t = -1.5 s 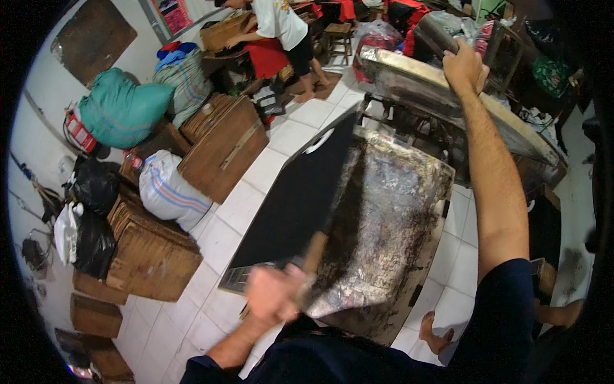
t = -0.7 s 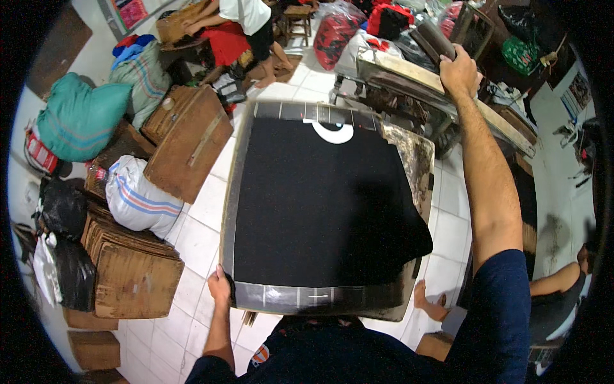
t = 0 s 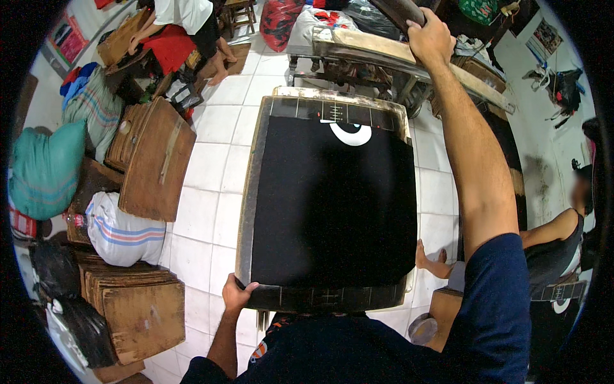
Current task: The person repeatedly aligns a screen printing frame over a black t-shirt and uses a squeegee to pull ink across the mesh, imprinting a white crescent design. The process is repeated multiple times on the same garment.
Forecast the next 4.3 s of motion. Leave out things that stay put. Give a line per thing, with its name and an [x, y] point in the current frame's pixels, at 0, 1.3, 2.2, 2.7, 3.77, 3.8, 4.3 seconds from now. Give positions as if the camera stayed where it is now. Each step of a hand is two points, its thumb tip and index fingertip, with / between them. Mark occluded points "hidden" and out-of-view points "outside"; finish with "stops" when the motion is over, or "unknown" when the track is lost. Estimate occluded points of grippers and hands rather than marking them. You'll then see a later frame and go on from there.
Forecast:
squeegee: [399, 12] [375, 121] [337, 110] [346, 129] [347, 102] stops
screen printing frame: [408, 62] [391, 120] [366, 139] stops
left hand: [257, 284]/[239, 279] [292, 136]/[310, 137] [323, 204]/[296, 174] stops
right hand: [410, 21]/[417, 10] [387, 134]/[387, 119] [337, 114]/[339, 103] [351, 128]/[348, 123] [347, 109]/[351, 100] stops

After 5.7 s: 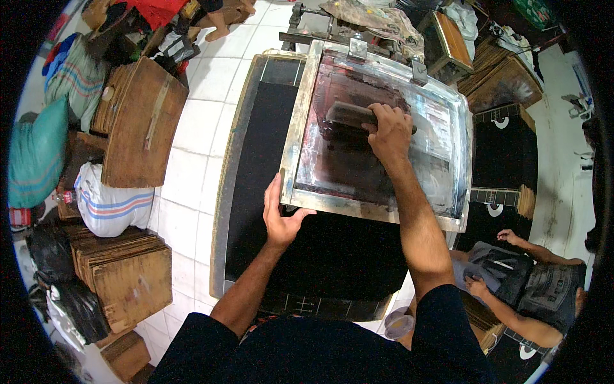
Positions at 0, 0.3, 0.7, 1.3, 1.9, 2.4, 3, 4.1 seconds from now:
squeegee: [365, 117] [360, 129] [362, 77] [364, 173] outside outside outside outside
screen printing frame: [380, 136] [378, 135] [379, 136] [402, 148] [497, 83] [456, 32] [451, 34] [481, 45]
board with black t-shirt: hidden hidden hidden hidden hidden [247, 224] [197, 213] [289, 188]
left hand: [315, 209]/[276, 174] [316, 211]/[271, 174] [313, 211]/[267, 171] [313, 200]/[264, 155] [238, 137]/[208, 111] [243, 285]/[240, 278] [175, 255]/[174, 259] [185, 254]/[193, 262]
right hand: [369, 125]/[372, 109] [370, 135]/[372, 115] [363, 86]/[369, 70] [373, 188]/[375, 172] [479, 13]/outside outside outside outside

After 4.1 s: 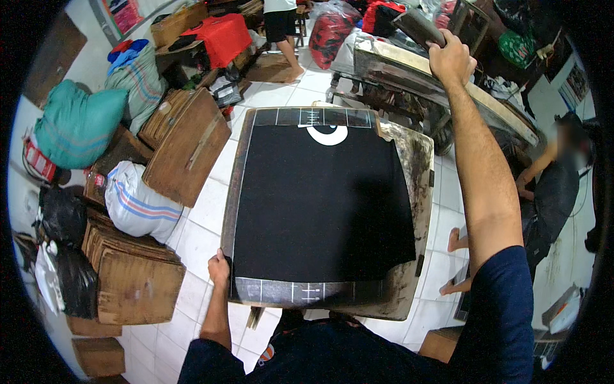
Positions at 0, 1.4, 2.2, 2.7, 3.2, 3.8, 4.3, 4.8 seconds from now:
squeegee: [422, 29] hidden [407, 103] [380, 141] [374, 164] [375, 156] [377, 152] [381, 158]
screen printing frame: [441, 86] [433, 75] [422, 127] [395, 163] stops
board with black t-shirt: [321, 206] [347, 215] stops
left hand: [219, 249]/[223, 261] [265, 261]/[246, 250] [330, 149]/[338, 140] [346, 216]/[318, 188] [348, 217]/[319, 187] [348, 216]/[320, 184] [343, 213]/[326, 179] [345, 210]/[322, 180]
right hand: [433, 43]/[438, 30] [437, 28]/[446, 20] [418, 123]/[422, 106] [384, 145]/[386, 135] [379, 168]/[381, 157] [380, 162]/[383, 150] [384, 157]/[384, 145] [385, 163]/[387, 150]

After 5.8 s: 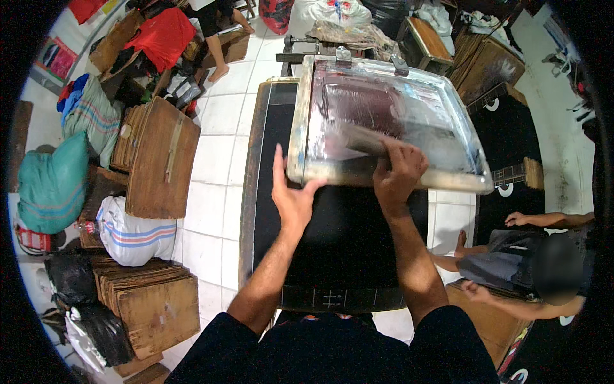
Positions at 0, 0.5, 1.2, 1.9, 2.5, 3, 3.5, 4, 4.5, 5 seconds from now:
squeegee: [376, 144] outside outside outside outside outside outside outside outside [365, 128]
screen printing frame: [384, 125] [397, 27] [393, 13] [429, 23] [425, 34] [413, 21] [417, 13] [407, 5] [427, 39] [381, 125]
board with black t-shirt: hidden hidden [271, 235] [199, 275] [293, 227] [310, 190] [332, 199] [337, 196] [335, 195] [333, 208]
left hand: [323, 178]/[279, 144] [259, 271]/[256, 276] [265, 309]/[260, 305] [157, 259]/[153, 250] [326, 295]/[312, 279] [228, 285]/[240, 289] [255, 283]/[238, 282] [259, 279]/[239, 275] [262, 256]/[237, 242] [289, 183]/[306, 183]
right hand: [384, 153]/[384, 135] outside outside outside outside outside outside outside outside [381, 135]/[378, 119]

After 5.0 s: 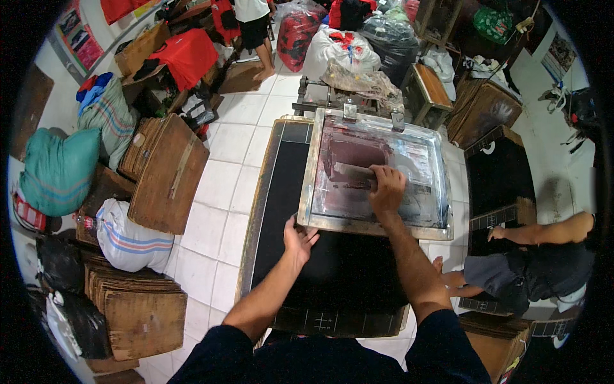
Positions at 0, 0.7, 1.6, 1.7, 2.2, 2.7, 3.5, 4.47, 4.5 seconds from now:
squeegee: [363, 175] [353, 151] [352, 179] [352, 177] [354, 163] [353, 136] [368, 182] [426, 38] [427, 38]
screen printing frame: [376, 173] [372, 173] [373, 174] [375, 176] [375, 174] [375, 177] [391, 168] [379, 91] [380, 90]
left hand: [292, 215]/[307, 217] [325, 241]/[297, 211] [323, 240]/[296, 211] [325, 240]/[294, 209] [323, 234]/[299, 204] [324, 235]/[296, 204] [325, 215]/[282, 177] [264, 333]/[260, 329] [265, 334]/[259, 327]
right hand: [375, 181]/[374, 167] [356, 156]/[360, 144] [360, 188]/[360, 174] [361, 185]/[360, 173] [362, 166]/[362, 156] [357, 139]/[358, 129] [379, 194]/[379, 178] [434, 51]/[445, 37] [435, 50]/[446, 37]

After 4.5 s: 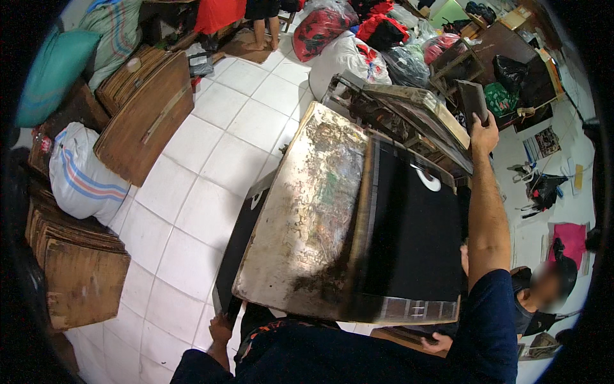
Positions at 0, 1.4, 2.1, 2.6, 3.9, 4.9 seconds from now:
squeegee: [473, 104] [466, 77] [464, 95] [462, 102] [430, 146] [367, 162]
screen printing frame: [420, 120] [447, 127] [450, 141] [447, 147] [426, 168] [379, 181]
board with black t-shirt: [238, 245] [317, 234] [311, 214] [330, 229] [345, 222] [345, 222]
left hand: [228, 318]/[220, 310] [383, 320]/[386, 309] [196, 273]/[199, 285] [244, 280]/[219, 266] [350, 172]/[348, 171] [320, 231]/[308, 196]
right hand: [475, 115]/[485, 109] [468, 84]/[477, 77] [466, 109]/[473, 102] [464, 116]/[472, 110] [434, 165]/[442, 154] [369, 170]/[375, 157]

